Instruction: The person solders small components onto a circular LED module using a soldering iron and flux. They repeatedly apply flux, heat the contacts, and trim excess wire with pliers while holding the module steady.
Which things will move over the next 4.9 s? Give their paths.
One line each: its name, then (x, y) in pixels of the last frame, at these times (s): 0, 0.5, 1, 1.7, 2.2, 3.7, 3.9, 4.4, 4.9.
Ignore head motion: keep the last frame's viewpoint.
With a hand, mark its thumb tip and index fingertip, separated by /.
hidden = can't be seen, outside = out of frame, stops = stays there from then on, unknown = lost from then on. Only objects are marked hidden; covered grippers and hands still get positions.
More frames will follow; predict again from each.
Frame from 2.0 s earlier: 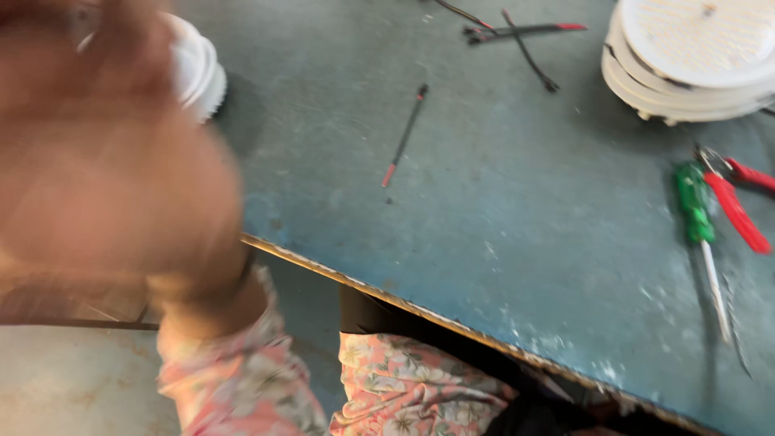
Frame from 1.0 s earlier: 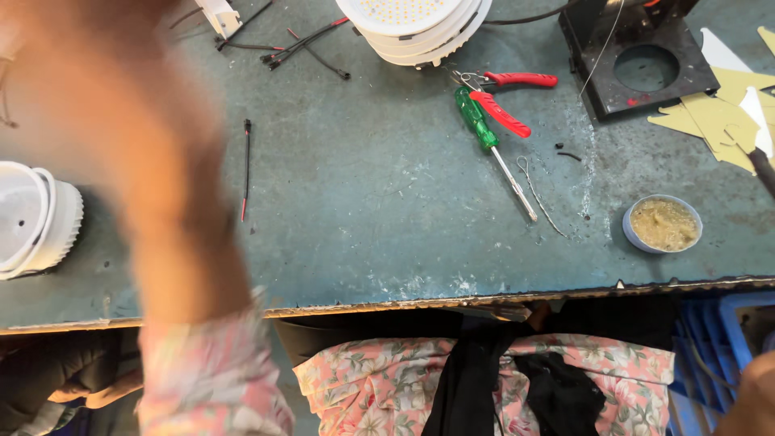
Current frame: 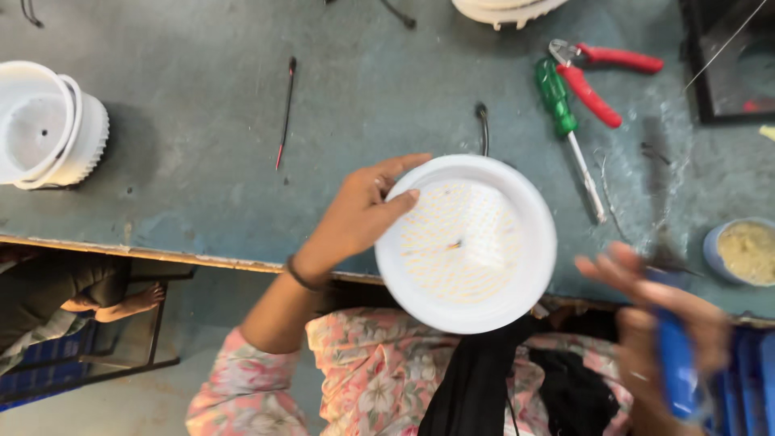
round white LED module: (465, 243) (477, 234) (476, 237) (477, 234) (478, 239) (469, 247) (477, 248) (507, 246) (517, 243)
blue-handled soldering iron: hidden (556, 242) (553, 244) (558, 240) (562, 238) outside hidden hidden hidden
left hand: (420, 189)/(431, 150) (456, 259)/(466, 245) (479, 255)/(472, 248) (487, 227)/(468, 227) (456, 254)/(465, 242) (485, 248)/(483, 243) (487, 253)/(487, 249) (506, 256)/(490, 250) (490, 250)/(487, 242)

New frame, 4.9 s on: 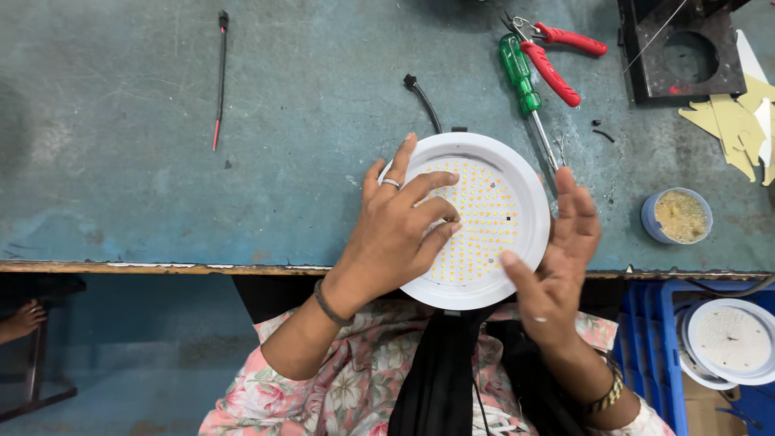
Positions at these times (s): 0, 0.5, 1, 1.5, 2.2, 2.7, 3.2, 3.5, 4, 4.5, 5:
round white LED module: (464, 222) (460, 236) (473, 231) (463, 222) (454, 191) (447, 194) (450, 195) stops
left hand: (452, 230)/(449, 222) (437, 236)/(421, 239) (449, 243)/(435, 249) (441, 239)/(431, 240) (444, 198)/(437, 201) (410, 204)/(431, 193) (435, 207)/(432, 202) (434, 212)/(433, 206) (423, 221)/(449, 201) (437, 202)/(444, 188) (426, 215)/(434, 201)
right hand: (510, 255)/(578, 188) (501, 227)/(462, 210) (485, 204)/(454, 195) (471, 206)/(445, 196) (509, 227)/(531, 166) (495, 224)/(497, 183) (496, 227)/(495, 190) (495, 227)/(494, 192) (495, 228)/(492, 192) (498, 229)/(491, 194) (494, 231)/(488, 199)

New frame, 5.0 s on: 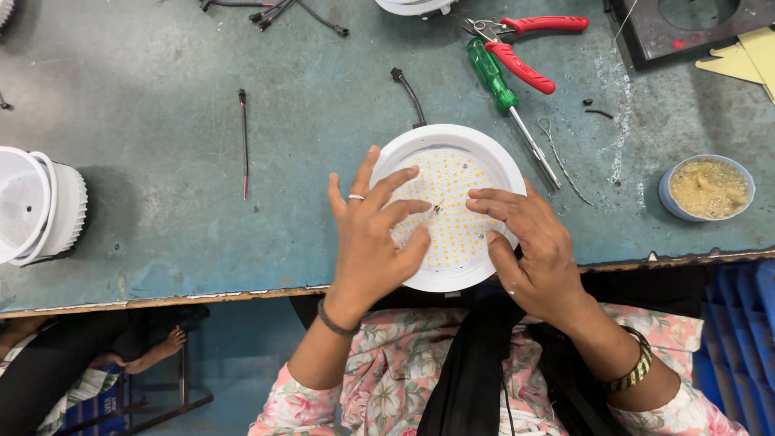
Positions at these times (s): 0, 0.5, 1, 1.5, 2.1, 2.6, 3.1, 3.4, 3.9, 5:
round white LED module: (446, 207) (444, 207) (446, 206) (449, 207) (449, 206) (449, 205) (450, 204) (489, 221) (491, 224) (504, 221)
small blue tub of flux: (707, 189) (707, 189) (707, 189) (707, 189) (707, 189) (707, 189) (707, 189) (707, 189) (707, 189) (520, 221)
left hand: (423, 229)/(429, 214) (422, 212)/(426, 206) (436, 223)/(441, 216) (442, 218)/(437, 215) (440, 217)/(435, 209) (442, 217)/(440, 210) (441, 215)/(441, 210) (477, 228)/(478, 218) (481, 233)/(476, 227) (495, 231)/(486, 221)
right hand: (494, 235)/(475, 205) (494, 235)/(474, 204) (494, 233)/(475, 204) (498, 234)/(478, 205) (499, 232)/(477, 206) (498, 230)/(478, 206) (500, 231)/(482, 206) (541, 256)/(546, 218) (736, 237)/outside (535, 255)/(554, 149)

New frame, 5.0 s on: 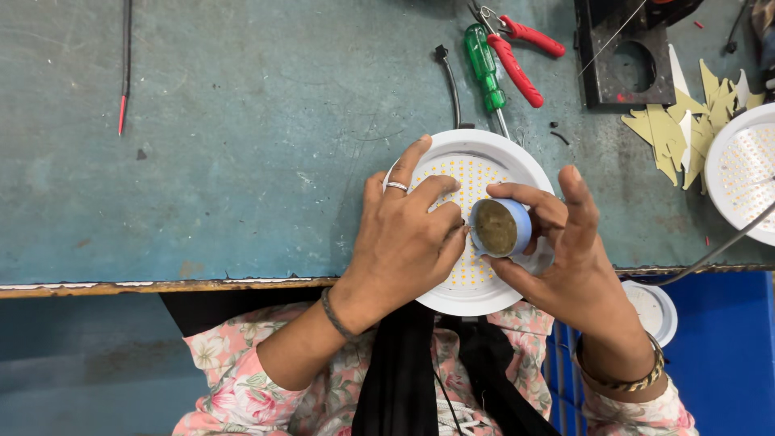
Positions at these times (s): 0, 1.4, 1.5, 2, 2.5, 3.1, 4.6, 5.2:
blue-handled soldering iron: hidden hidden hidden hidden hidden (636, 265) (596, 254) (557, 226)
small blue tub of flux: (500, 228) (640, 207) (637, 198) (623, 195) stops
left hand: (459, 231)/(453, 219) (455, 229)/(445, 224) (454, 228)/(443, 223) (448, 229)/(440, 227) (447, 228)/(442, 227) (448, 228)/(444, 226) (446, 226)/(442, 224) (451, 222)/(463, 181)
right hand: (490, 258)/(573, 169) (606, 235)/(732, 218) (606, 228)/(719, 207) (714, 157)/(745, 115) (748, 60)/(729, 79) (653, 257)/(650, 259) (593, 240)/(599, 234) (523, 259)/(552, 234)

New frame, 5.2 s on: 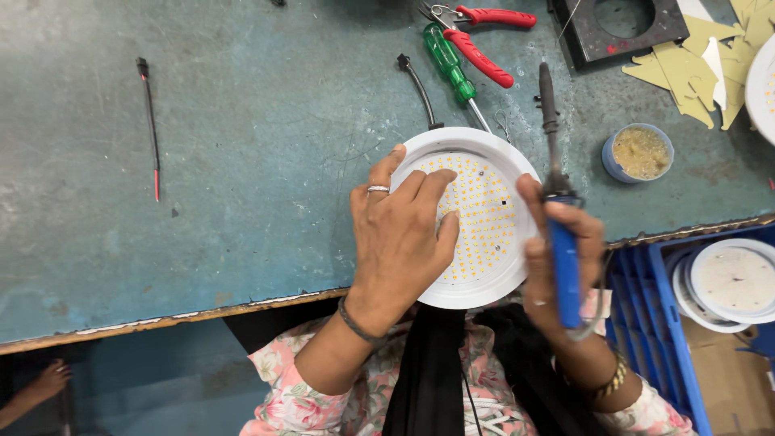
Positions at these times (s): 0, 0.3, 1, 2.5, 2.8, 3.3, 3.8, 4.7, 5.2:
round white LED module: (460, 218) (458, 222) (451, 213) (442, 239) stops
blue-handled soldering iron: (559, 202) (562, 191) (559, 160) (526, 154) (527, 153) (528, 155) (526, 150) (524, 152) (703, 192)
left hand: (450, 217)/(451, 176) (433, 226)/(436, 192) (435, 249)/(430, 212) (417, 248)/(432, 239) (417, 245)/(430, 241) (429, 236)/(427, 221) (410, 243)/(422, 238) (427, 248)/(422, 243) (424, 247)/(425, 241)
right hand: (529, 243)/(557, 211) (520, 243)/(550, 205) (501, 229)/(539, 182) (498, 230)/(521, 175) (499, 228)/(519, 175) (500, 228)/(522, 175) (497, 227)/(520, 170) (494, 226)/(519, 171) (589, 225)/(674, 199)

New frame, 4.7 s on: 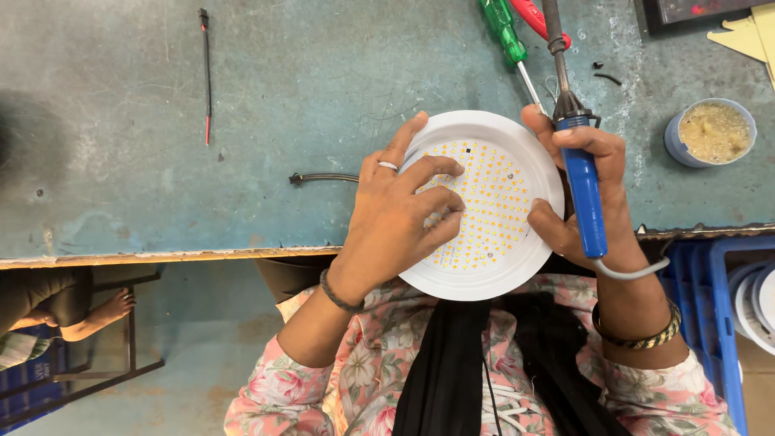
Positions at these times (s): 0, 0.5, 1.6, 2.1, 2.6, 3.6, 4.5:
round white LED module: (470, 205) (470, 205) (508, 212) stops
blue-handled soldering iron: (573, 122) outside outside (653, 192) (640, 193) (714, 184) outside
small blue tub of flux: (711, 133) (711, 133) (725, 154) (562, 222) (550, 221) (597, 210) (770, 160)
left hand: (455, 216)/(451, 210) (453, 214)/(455, 209) (494, 218)/(500, 211) (505, 214)/(503, 205) (507, 216)/(505, 207) (504, 213)/(504, 205) (495, 211)/(492, 204)
right hand: (530, 202)/(563, 142) (638, 209)/(746, 183) (670, 188)/outside (556, 261)/(626, 214) (547, 258)/(611, 214) (586, 252)/(687, 207) (733, 196)/outside

